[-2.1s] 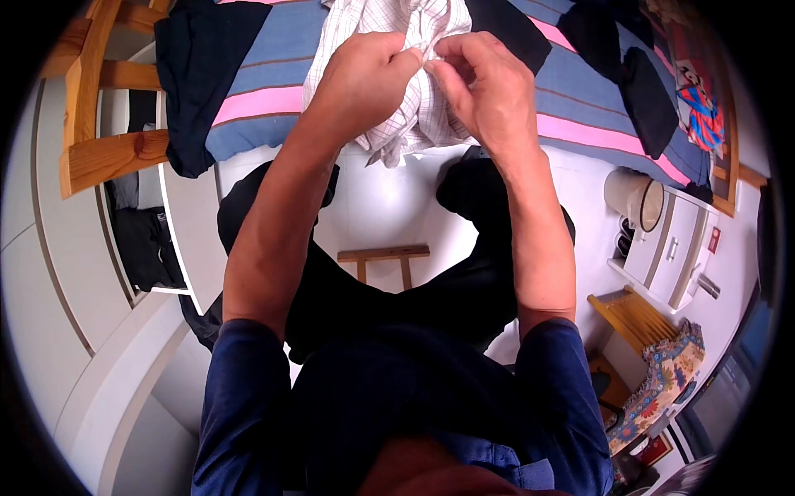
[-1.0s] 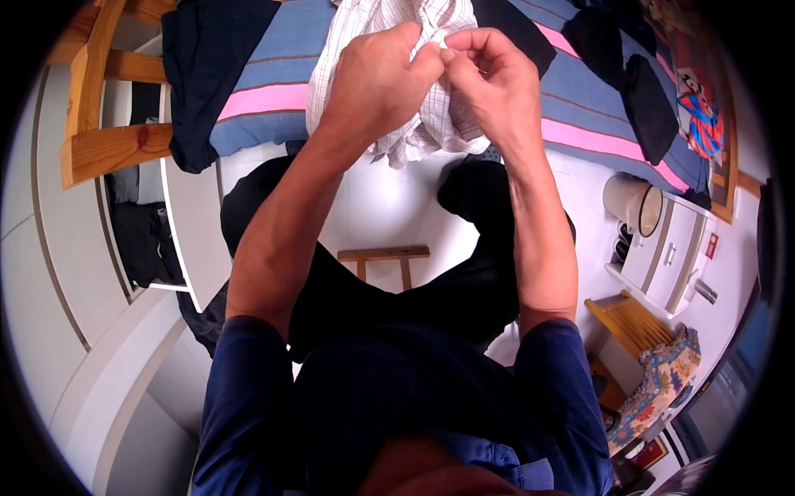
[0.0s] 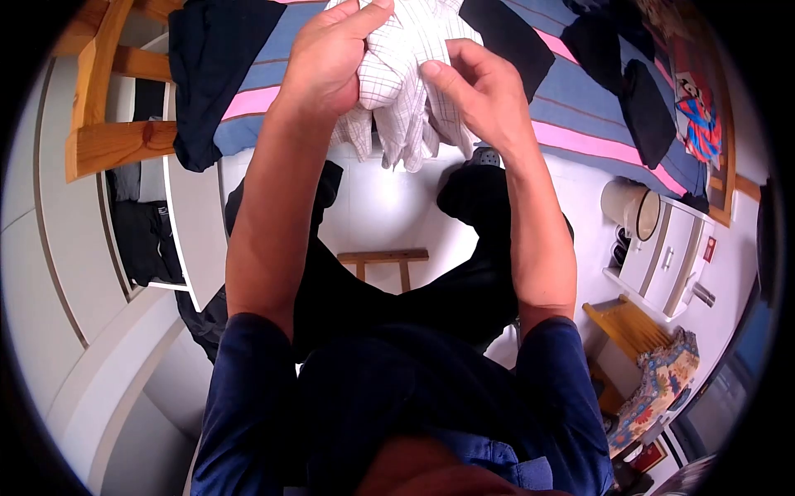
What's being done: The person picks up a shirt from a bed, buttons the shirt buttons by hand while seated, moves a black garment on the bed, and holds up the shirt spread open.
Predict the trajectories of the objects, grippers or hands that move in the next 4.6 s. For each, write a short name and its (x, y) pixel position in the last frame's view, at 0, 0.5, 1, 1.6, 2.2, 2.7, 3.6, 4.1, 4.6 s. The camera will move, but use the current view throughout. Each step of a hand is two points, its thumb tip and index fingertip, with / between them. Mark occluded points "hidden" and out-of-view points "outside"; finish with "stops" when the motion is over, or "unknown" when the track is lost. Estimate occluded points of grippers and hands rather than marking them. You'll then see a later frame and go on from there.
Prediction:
white checked shirt: (400, 68) (414, 70) (414, 68) (412, 70) (417, 69) (412, 72) stops
left hand: outside outside (397, 53)/(386, 35) (428, 69)/(412, 61) (427, 29)/(425, 37) (436, 61)/(422, 35) (426, 61)/(418, 40) (436, 50)/(422, 33) (433, 44)/(413, 26)
right hand: (428, 68)/(436, 57) (470, 42)/(459, 43) (471, 30)/(462, 36) (462, 37)/(451, 41) (458, 45)/(449, 35) (450, 51)/(455, 38) (444, 61)/(450, 50) stops

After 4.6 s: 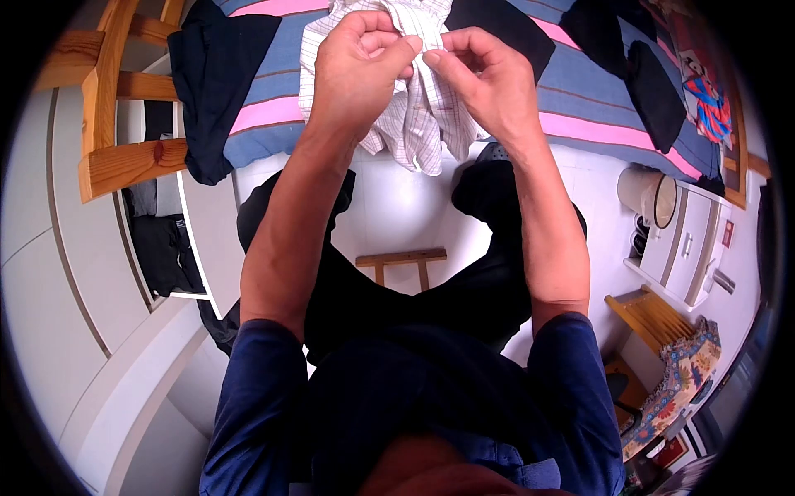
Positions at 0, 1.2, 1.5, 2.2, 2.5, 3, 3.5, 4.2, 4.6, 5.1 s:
white checked shirt: (400, 77) (402, 79) (401, 79) (406, 79) (407, 80) (404, 78) (400, 79) (398, 80) (401, 80) (419, 80)
right hand: (431, 59)/(440, 48) (439, 54)/(444, 58) (439, 54)/(441, 62) (443, 56)/(449, 67) (440, 61)/(446, 70) (434, 56)/(444, 52) (425, 63)/(436, 54) (439, 64)/(441, 62) (438, 62)/(440, 71) (443, 59)/(434, 67)

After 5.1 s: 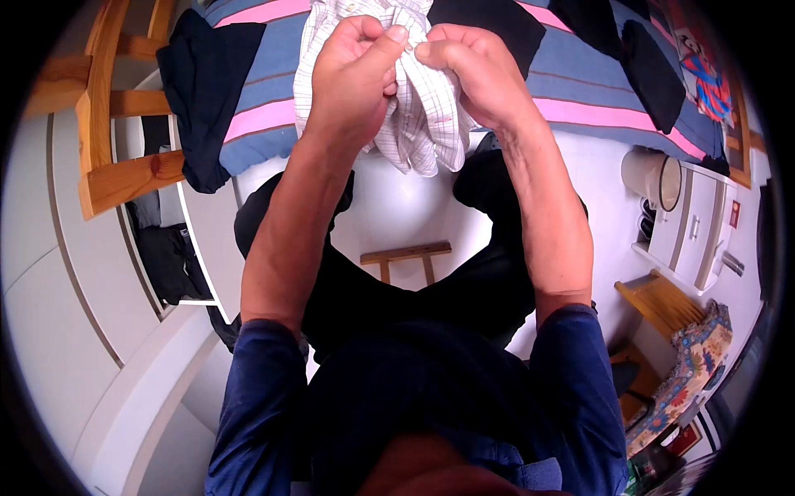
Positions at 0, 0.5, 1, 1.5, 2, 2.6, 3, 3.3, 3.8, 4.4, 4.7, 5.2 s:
white checked shirt: (397, 74) (395, 78) (388, 77) (390, 77) (388, 76) (382, 78) (393, 78) (390, 77) (390, 71) (402, 63) (410, 55) (409, 58)
left hand: (399, 32)/(382, 28) (403, 48)/(391, 25) (407, 51)/(394, 28) (398, 48)/(389, 31) (409, 50)/(393, 32) (408, 50)/(405, 42) (406, 43)/(405, 39) (399, 41)/(394, 40) (395, 39)/(393, 44) (427, 88)/(425, 73) (437, 84)/(439, 78) (431, 70)/(442, 66)
right hand: (420, 51)/(413, 60) (434, 48)/(427, 59) (428, 52)/(423, 60) (422, 51)/(425, 47) (425, 59)/(432, 53) (420, 51)/(423, 52) (425, 52)/(432, 60) (416, 56)/(428, 59) (459, 4)/(454, 8) outside outside unknown

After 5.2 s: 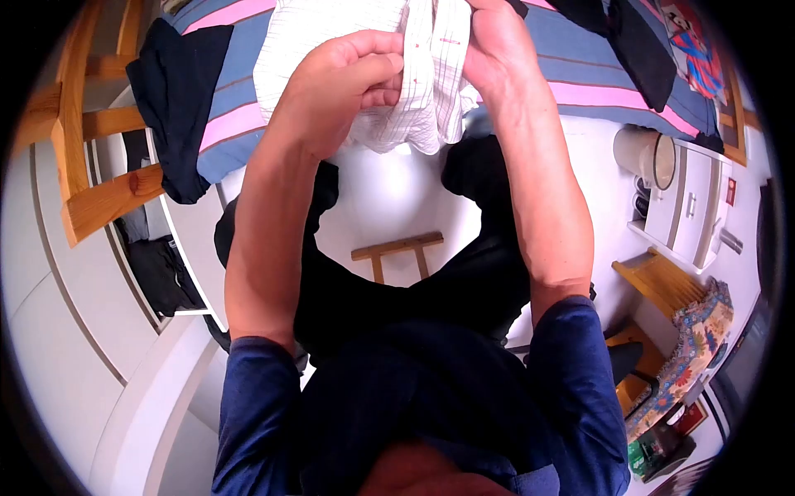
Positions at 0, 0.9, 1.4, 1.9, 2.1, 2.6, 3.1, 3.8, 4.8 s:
white checked shirt: (375, 47) (372, 46) (370, 48) (340, 62) (327, 63) (336, 56) (341, 55) (337, 56) (334, 58)
left hand: (399, 57)/(413, 52) (424, 54)/(424, 53) (437, 55)/(431, 47) (368, 7)/(384, 10) (358, 6)/(369, 11) (358, 6)/(374, 9) (371, 19)/(383, 13) (366, 20)/(388, 17) (381, 23)/(391, 16)

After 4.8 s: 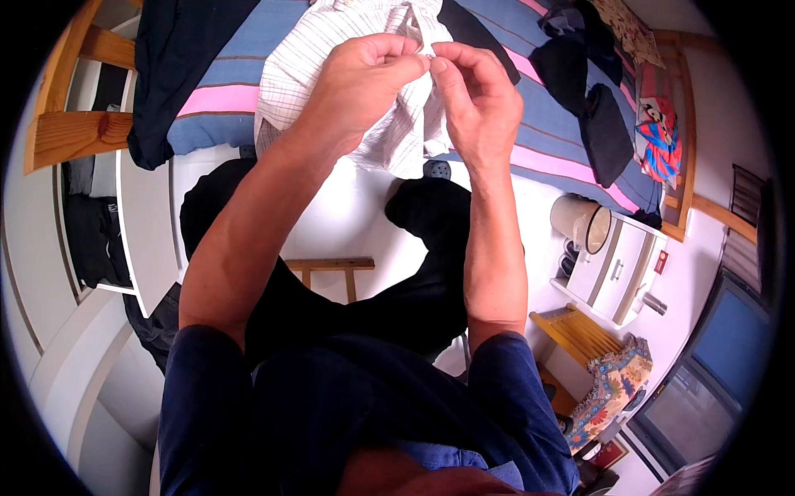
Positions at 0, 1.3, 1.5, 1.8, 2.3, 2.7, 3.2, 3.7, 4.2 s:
left hand: (423, 62)/(429, 58) (426, 72)/(421, 68) (423, 71)/(417, 66) (426, 66)/(422, 51) (413, 64)/(412, 58) (417, 57)/(423, 57) (408, 66)/(423, 71) (419, 74)/(418, 61) (421, 86)/(422, 56)
right hand: (436, 63)/(440, 52) (432, 77)/(439, 68) (432, 76)/(438, 67) (432, 77)/(438, 67) (426, 76)/(431, 67) (429, 73)/(429, 67) (428, 80)/(426, 71) (432, 71)/(429, 65) (434, 76)/(425, 73)

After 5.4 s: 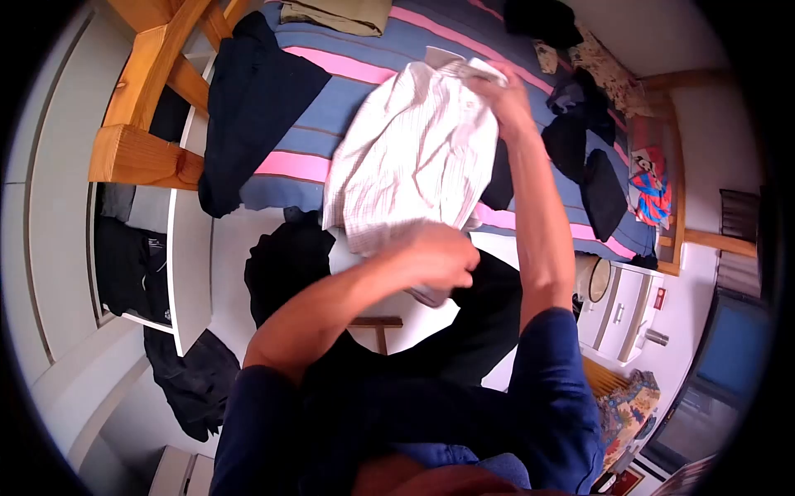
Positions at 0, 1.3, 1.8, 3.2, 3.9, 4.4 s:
white checked shirt: (412, 159) (354, 399) (352, 404) (331, 357) (450, 429) (488, 432)
folded black garment: (497, 176) (459, 133) (463, 133) (646, 200) hidden hidden
left hand: (464, 284)/(469, 269) (320, 400)/(304, 365) (308, 401)/(300, 373) (255, 361)/(244, 345) (424, 455)/(415, 375) (476, 452)/(508, 418)
right hand: (473, 83)/(481, 71) (497, 150)/(487, 150) (504, 151)/(503, 136) (671, 238)/(675, 219) (519, 388)/(522, 335) (499, 434)/(522, 400)

